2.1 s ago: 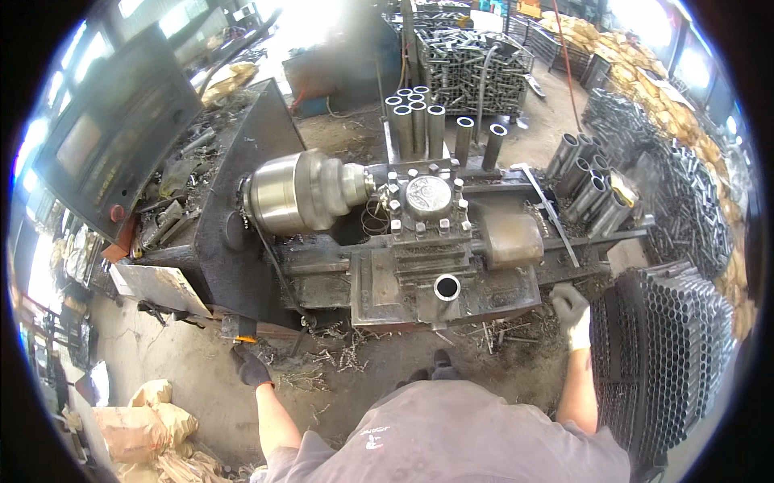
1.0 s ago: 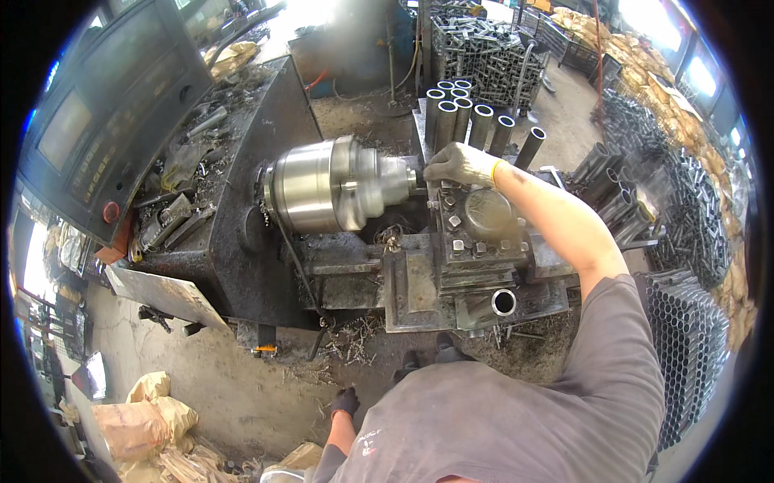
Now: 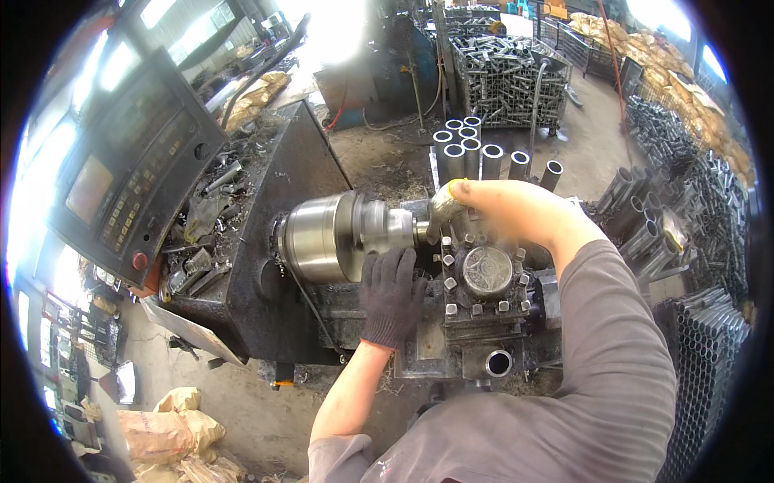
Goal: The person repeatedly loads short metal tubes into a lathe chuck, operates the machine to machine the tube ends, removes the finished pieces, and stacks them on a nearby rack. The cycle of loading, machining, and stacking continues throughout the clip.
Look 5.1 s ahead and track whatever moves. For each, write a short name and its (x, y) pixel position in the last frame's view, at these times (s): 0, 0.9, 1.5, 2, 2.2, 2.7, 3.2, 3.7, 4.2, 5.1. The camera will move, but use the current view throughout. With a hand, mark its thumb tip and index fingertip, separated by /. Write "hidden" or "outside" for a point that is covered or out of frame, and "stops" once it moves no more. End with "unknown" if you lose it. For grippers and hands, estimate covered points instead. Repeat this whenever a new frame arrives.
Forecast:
short steel tube: (422, 227) (516, 216) hidden hidden hidden hidden (501, 205) (594, 249) (487, 389) outside
short steel tube: (491, 363) (495, 363) (464, 289) (448, 225) (448, 231) (413, 230) (418, 230) (418, 230) (418, 230) hidden
left hand: (421, 279)/(413, 251) (504, 380)/(496, 340) (474, 334)/(463, 303) (351, 358)/(355, 360) (294, 383)/(306, 385) (266, 394)/(279, 400) (236, 385)/(225, 384) (176, 227)/(152, 218) (478, 413)/(457, 378) outside
right hand: (431, 247)/(430, 239) (531, 216)/(533, 197) (481, 263)/(464, 248) (488, 224)/(492, 215) (484, 245)/(490, 233) (416, 248)/(405, 237) (512, 219)/(514, 210) (588, 250)/(579, 248) (479, 418)/(472, 410) outside

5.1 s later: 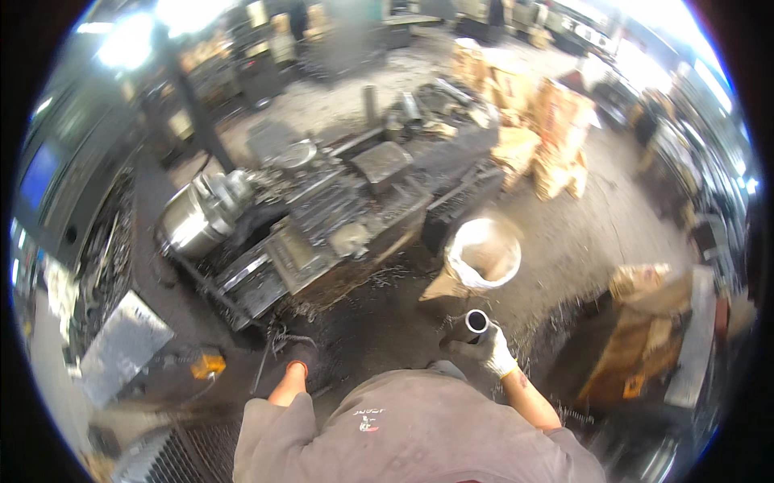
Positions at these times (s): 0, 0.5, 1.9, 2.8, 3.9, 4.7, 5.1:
short steel tube: (473, 327) (348, 224) stops
short steel tube: hidden (256, 187) (256, 187) (256, 187) (260, 187) (396, 124) hidden
left hand: (312, 348)/(311, 351) (353, 424)/(353, 426) (331, 393)/(329, 394) (224, 401)/(219, 406) (270, 227)/(255, 211) (260, 189)/(244, 178) (250, 202)/(240, 176)
right hand: (453, 347)/(459, 330) (347, 239)/(342, 219) (279, 193)/(277, 199) (292, 144)/(292, 145) (270, 192)/(266, 190) (408, 152)/(403, 145) (450, 195)/(448, 181)

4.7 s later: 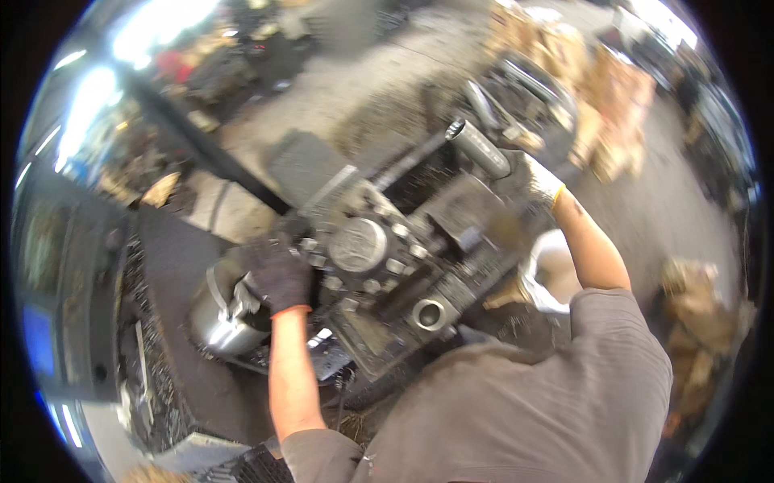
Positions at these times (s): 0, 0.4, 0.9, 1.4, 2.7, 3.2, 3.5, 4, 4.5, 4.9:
short steel tube: (433, 314) (433, 314) (321, 281) (320, 229) (281, 255) hidden hidden hidden hidden hidden
left hand: (304, 248)/(279, 235) (295, 269)/(274, 240) (341, 379)/(328, 371) (291, 458)/(299, 447) (132, 283)/(100, 276) (424, 429)/(418, 430) (558, 466)/(563, 466) (634, 402)/(632, 393) (658, 383)/(667, 373) (552, 476)/(556, 474)
right hand: (495, 188)/(487, 174) (542, 237)/(537, 216) (379, 240)/(348, 231) (353, 214)/(350, 209) (461, 257)/(435, 255) (406, 398)/(394, 402) (416, 420)/(411, 419) (388, 442)/(387, 437) (414, 468)/(415, 466) outside

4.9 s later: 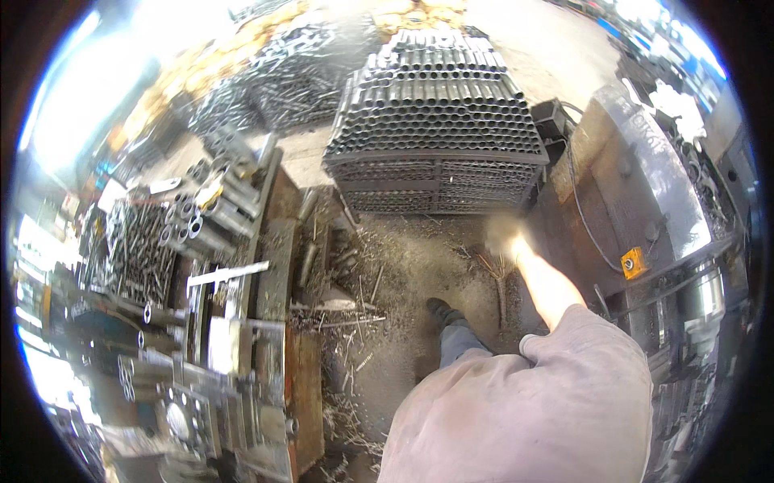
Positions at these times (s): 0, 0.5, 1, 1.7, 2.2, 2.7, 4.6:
short steel tube: (179, 443) (179, 443) (179, 443) (179, 443) (179, 443) (179, 443) (193, 408)
short steel tube: hidden (515, 86) (519, 88) (326, 404) outside (237, 468) (237, 468)
short steel tube: hidden hidden hidden (354, 401) (253, 432) (248, 436) (248, 436)
left hand: (342, 420)/(333, 420) (371, 326)/(371, 327) (385, 353)/(382, 359) (363, 394)/(342, 381) (267, 456)/(255, 460) (266, 459)/(259, 458) (189, 431)/(178, 431)
right hand: (488, 236)/(486, 230) (516, 102)/(519, 102) (535, 95)/(532, 97) (362, 394)/(362, 384) (265, 436)/(260, 429) (186, 438)/(181, 436) (203, 397)/(207, 399)

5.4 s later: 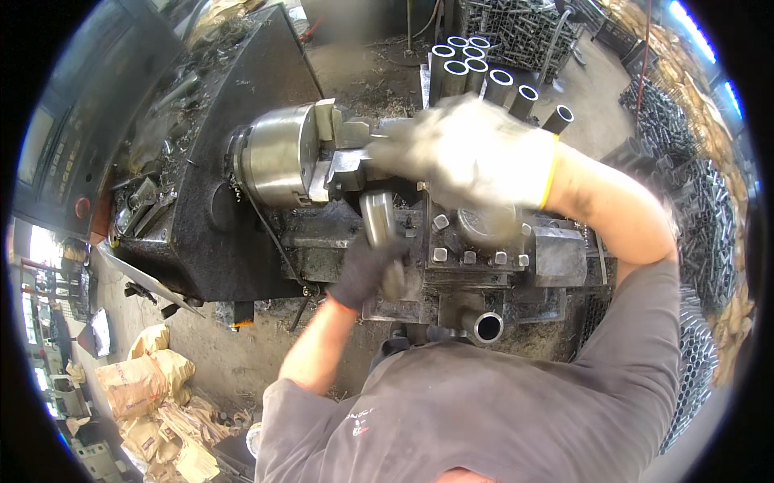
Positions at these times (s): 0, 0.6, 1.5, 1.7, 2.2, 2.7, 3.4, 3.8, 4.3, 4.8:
short steel tube: hidden hidden hidden hidden (574, 130) (490, 409) (355, 463) outside outside outside
short steel tube: (383, 239) (432, 152) (399, 154) (403, 152) (403, 152) (403, 152) hidden hidden hidden hidden
left hand: (409, 242)/(404, 228) (389, 242)/(384, 224) (229, 329)/(242, 335) (232, 327)/(245, 325) (120, 164)/(98, 156) (406, 385)/(389, 334) (394, 475)/(396, 475) (448, 468)/(450, 466) (479, 454)/(482, 443) outside
right hand: (424, 168)/(405, 154) (468, 162)/(474, 150) (418, 155)/(408, 142) (495, 164)/(487, 158) (567, 127)/(576, 111) (454, 420)/(439, 405) (365, 465)/(346, 458) outside outside outside

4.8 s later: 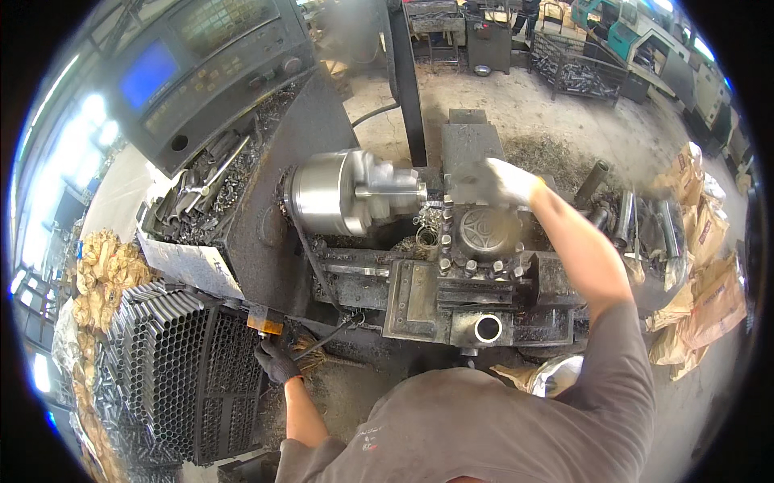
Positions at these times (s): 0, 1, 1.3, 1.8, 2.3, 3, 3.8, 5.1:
short steel tube: (422, 191) (422, 191) (422, 191) (422, 191) (429, 192) (438, 194) hidden hidden
short steel tube: (478, 330) (478, 330) (478, 330) (478, 330) (478, 330) (478, 330) (478, 330) (403, 198)
left hand: (262, 341)/(263, 345) (286, 348)/(288, 346) (355, 346)/(357, 347) (363, 340)/(360, 338) (432, 193)/(431, 169) (429, 206)/(428, 175) (422, 202)/(422, 171) (259, 337)/(269, 340)
right hand: (460, 200)/(462, 189) (544, 116)/(553, 121) (438, 203)/(430, 205) (517, 150)/(514, 145) (450, 189)/(447, 199) (479, 207)/(472, 212) (593, 341)/(602, 326) (422, 190)/(409, 170)

